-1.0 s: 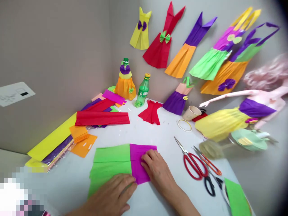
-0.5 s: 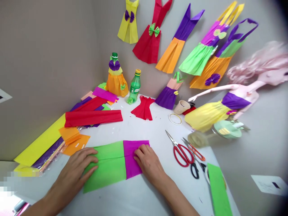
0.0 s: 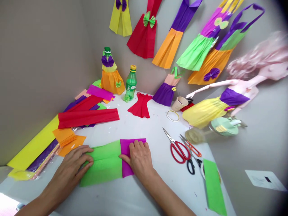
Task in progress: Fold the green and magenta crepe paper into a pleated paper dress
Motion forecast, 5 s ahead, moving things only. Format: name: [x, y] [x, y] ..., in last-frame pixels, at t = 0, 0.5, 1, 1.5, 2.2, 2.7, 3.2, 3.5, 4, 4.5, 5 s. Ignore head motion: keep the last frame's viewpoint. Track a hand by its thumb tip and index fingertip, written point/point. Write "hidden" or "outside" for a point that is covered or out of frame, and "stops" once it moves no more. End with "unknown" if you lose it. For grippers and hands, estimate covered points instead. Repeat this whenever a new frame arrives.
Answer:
left hand: [91, 164]/[90, 163] [113, 188]/[122, 172] [107, 188]/[116, 172] [91, 176]/[100, 165] [84, 187]/[88, 181] [83, 190]/[87, 181] [86, 190]/[88, 186] [87, 193]/[88, 194] [87, 189]/[91, 182] [81, 184]/[89, 183] [80, 187]/[90, 186]
right hand: [119, 156]/[131, 150] [120, 155]/[130, 150] [111, 143]/[119, 130] [109, 145]/[118, 129] [120, 150]/[124, 149] [120, 155]/[125, 151] stops

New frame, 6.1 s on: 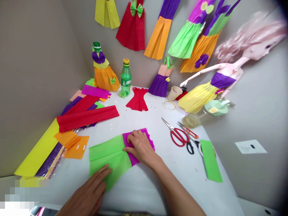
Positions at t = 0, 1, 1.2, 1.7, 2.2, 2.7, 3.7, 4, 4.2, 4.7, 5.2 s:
green and magenta crepe paper dress: [120, 155] [120, 154] [120, 154] [124, 155] [128, 149] [131, 155] [132, 151] [133, 147] [133, 142] [135, 135] [134, 136]
left hand: [98, 189]/[114, 181] [115, 138]/[119, 127] [118, 141]/[122, 136] [122, 144]/[120, 139] [131, 139]/[126, 138] [108, 152]/[121, 145] unknown
right hand: [124, 150]/[129, 144] [142, 143]/[143, 136] [146, 147]/[147, 134] [151, 150]/[152, 138] [164, 154]/[164, 146] [154, 158]/[146, 154] [146, 162]/[139, 146] [146, 147]/[141, 147] [145, 143]/[145, 148] [139, 147]/[142, 144] [139, 145]/[141, 146]

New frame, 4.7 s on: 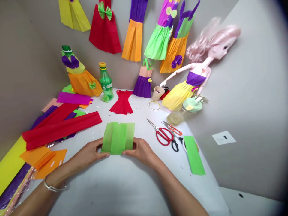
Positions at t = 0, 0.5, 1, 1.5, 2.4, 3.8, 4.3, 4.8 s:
green and magenta crepe paper dress: [118, 140] [118, 142] [117, 156] [116, 158] stops
left hand: [109, 153]/[111, 146] [113, 149]/[113, 149] [108, 150]/[111, 151] [102, 151]/[110, 152] [103, 150]/[107, 150] [103, 150]/[110, 152] [104, 151]/[115, 151] [102, 150]/[108, 150]
right hand: [123, 154]/[126, 149] [124, 150]/[126, 151] [126, 151]/[121, 151] [126, 151]/[122, 151] [126, 151]/[121, 151] [123, 152]/[118, 150] stops

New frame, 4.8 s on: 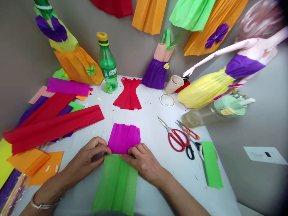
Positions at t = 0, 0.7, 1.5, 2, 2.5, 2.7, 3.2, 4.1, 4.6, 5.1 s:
left hand: [105, 155]/[111, 154] [116, 180]/[123, 163] [116, 186]/[109, 162] [122, 182]/[121, 163] [123, 180]/[122, 161] [122, 179]/[122, 162] [123, 179]/[123, 161] [123, 180]/[124, 161] [123, 178]/[127, 161] [125, 178]/[127, 160]
right hand: [128, 160]/[121, 155] [127, 161]/[121, 157] [127, 160]/[121, 157] [133, 156]/[126, 150] [141, 151]/[137, 145] [133, 137]/[127, 134] [129, 135]/[128, 135] [126, 134]/[125, 135] [123, 134]/[125, 134] [138, 143]/[136, 139]

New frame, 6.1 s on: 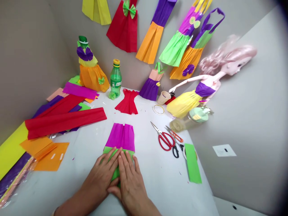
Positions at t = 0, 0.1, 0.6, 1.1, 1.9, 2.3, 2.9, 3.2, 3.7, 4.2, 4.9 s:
left hand: [122, 172]/[125, 154] [122, 173]/[125, 154] [123, 174]/[124, 152] [111, 166]/[117, 150] [111, 172]/[116, 154] [98, 173]/[99, 163] [92, 180]/[93, 183] [91, 179]/[92, 181] [90, 177]/[91, 179] [89, 171]/[87, 174] [100, 160]/[97, 159]
right hand: [108, 184]/[118, 156] [107, 183]/[119, 154] [123, 172]/[135, 150] [114, 181]/[125, 154] [117, 162]/[119, 143] [106, 142]/[109, 128] [108, 142]/[112, 127] [121, 140]/[117, 139] [120, 147]/[118, 151] [120, 146]/[118, 151] [120, 149]/[118, 149]

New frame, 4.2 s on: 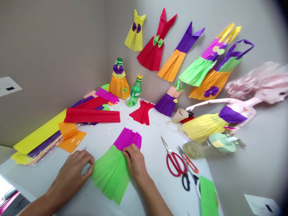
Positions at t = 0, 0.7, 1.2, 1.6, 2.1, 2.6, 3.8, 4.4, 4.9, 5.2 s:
left hand: [93, 164]/[91, 166] [105, 156]/[103, 155] [112, 146]/[109, 151] [112, 146]/[109, 150] [112, 146]/[110, 149] [116, 159]/[117, 161] [98, 174]/[114, 171] [89, 188]/[100, 192] [77, 206]/[96, 197] outside/[100, 193]

